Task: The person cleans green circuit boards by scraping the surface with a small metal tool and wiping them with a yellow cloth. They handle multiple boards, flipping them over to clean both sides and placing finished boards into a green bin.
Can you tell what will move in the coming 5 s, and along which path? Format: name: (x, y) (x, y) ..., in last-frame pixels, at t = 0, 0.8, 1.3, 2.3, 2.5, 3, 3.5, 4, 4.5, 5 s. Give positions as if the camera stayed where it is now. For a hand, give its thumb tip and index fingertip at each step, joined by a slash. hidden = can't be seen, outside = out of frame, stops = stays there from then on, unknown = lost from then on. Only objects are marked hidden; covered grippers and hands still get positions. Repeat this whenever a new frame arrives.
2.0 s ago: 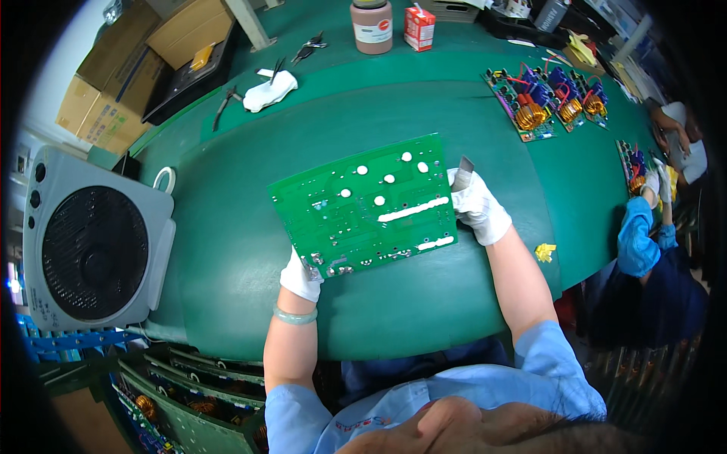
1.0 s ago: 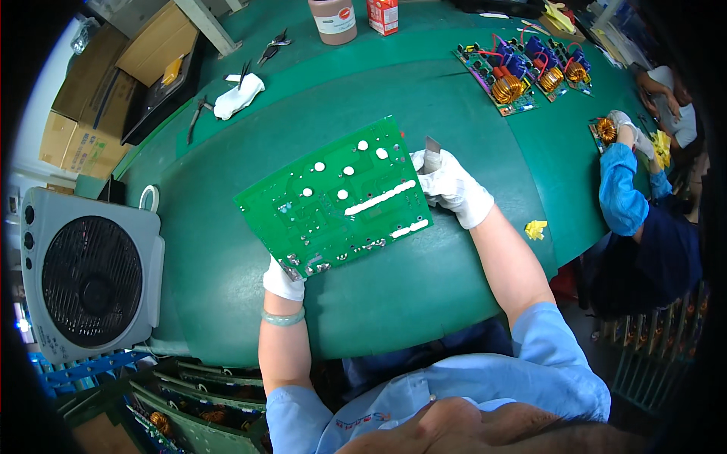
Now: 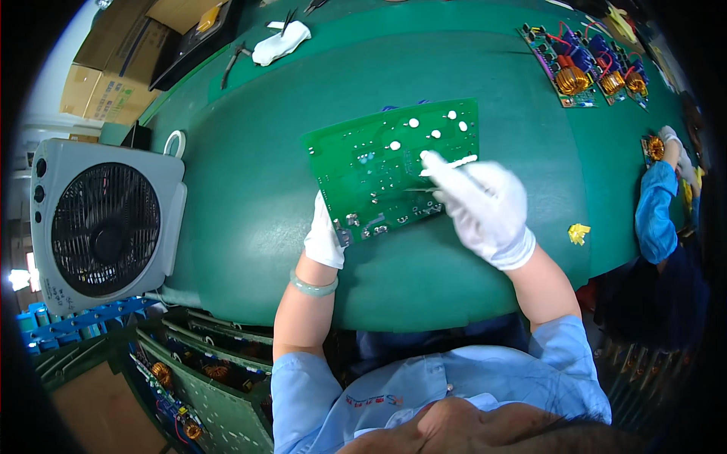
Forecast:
green circuit board with copper coil and blue capacitors: (394, 168) (406, 166) (407, 165) (408, 164) (408, 164) (410, 163) (408, 163) (406, 163) (405, 163) (391, 166)
small metal scraper blade: (429, 190) (396, 202) (396, 217) (399, 206) (398, 203) (398, 210) (509, 111) (538, 103) (530, 95) (505, 97)
left hand: (338, 173)/(366, 165) (352, 167)/(376, 163) (352, 168)/(377, 161) (353, 169)/(377, 161) (353, 168)/(376, 162) (351, 164)/(375, 161) (352, 164)/(372, 162) (350, 165)/(368, 159) (348, 165)/(368, 160) (333, 163)/(356, 156)
right hand: (450, 190)/(430, 161) (426, 211)/(406, 188) (422, 217)/(399, 200) (421, 212)/(405, 189) (421, 211)/(405, 189) (422, 210)/(402, 193) (510, 120)/(504, 111) (514, 94)/(525, 125) (505, 92)/(510, 96) (487, 106)/(475, 102)

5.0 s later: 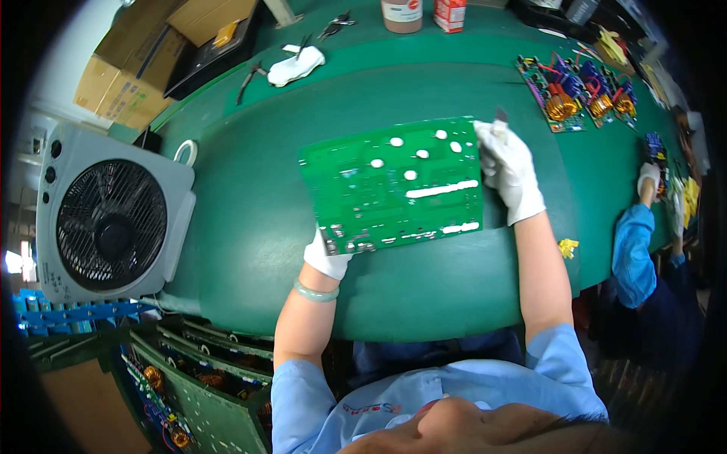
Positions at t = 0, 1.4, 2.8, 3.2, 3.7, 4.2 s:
small metal scraper blade: (500, 125) (473, 148) hidden hidden hidden hidden
left hand: (342, 181)/(362, 177) (337, 176)/(361, 169) (346, 179)/(374, 161) unknown
right hand: (483, 133)/(473, 130) (462, 172)/(440, 158) (464, 167)/(449, 157) stops

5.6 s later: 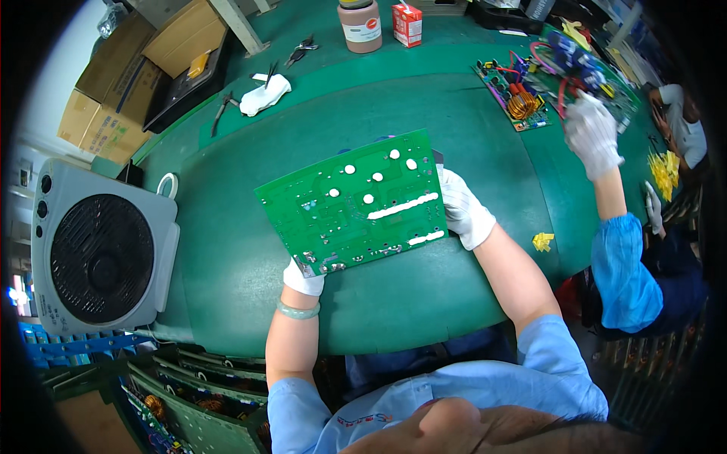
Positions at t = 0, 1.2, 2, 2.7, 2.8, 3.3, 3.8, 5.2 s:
green circuit board with copper coil and blue capacitors: (357, 204) (352, 205) (347, 196) (346, 199) (346, 199) (356, 203) (371, 223) (344, 274)
small metal scraper blade: (438, 163) (437, 152) (450, 148) (456, 146) (456, 146) (472, 137) (470, 140) (461, 119)
left hand: (303, 197)/(332, 185) (304, 194)/(332, 181) (301, 191)/(330, 177) (300, 193)/(329, 178) (298, 193)/(327, 177) (309, 225)/(317, 228) (340, 227)/(339, 232) (326, 305)/(298, 298)
right hand: (425, 187)/(401, 173) (423, 165)/(414, 169) (437, 161)/(419, 160) (443, 155)/(426, 155) (443, 154)/(427, 154) (458, 144)/(439, 139) (457, 144)/(437, 138) (443, 133)/(426, 126)

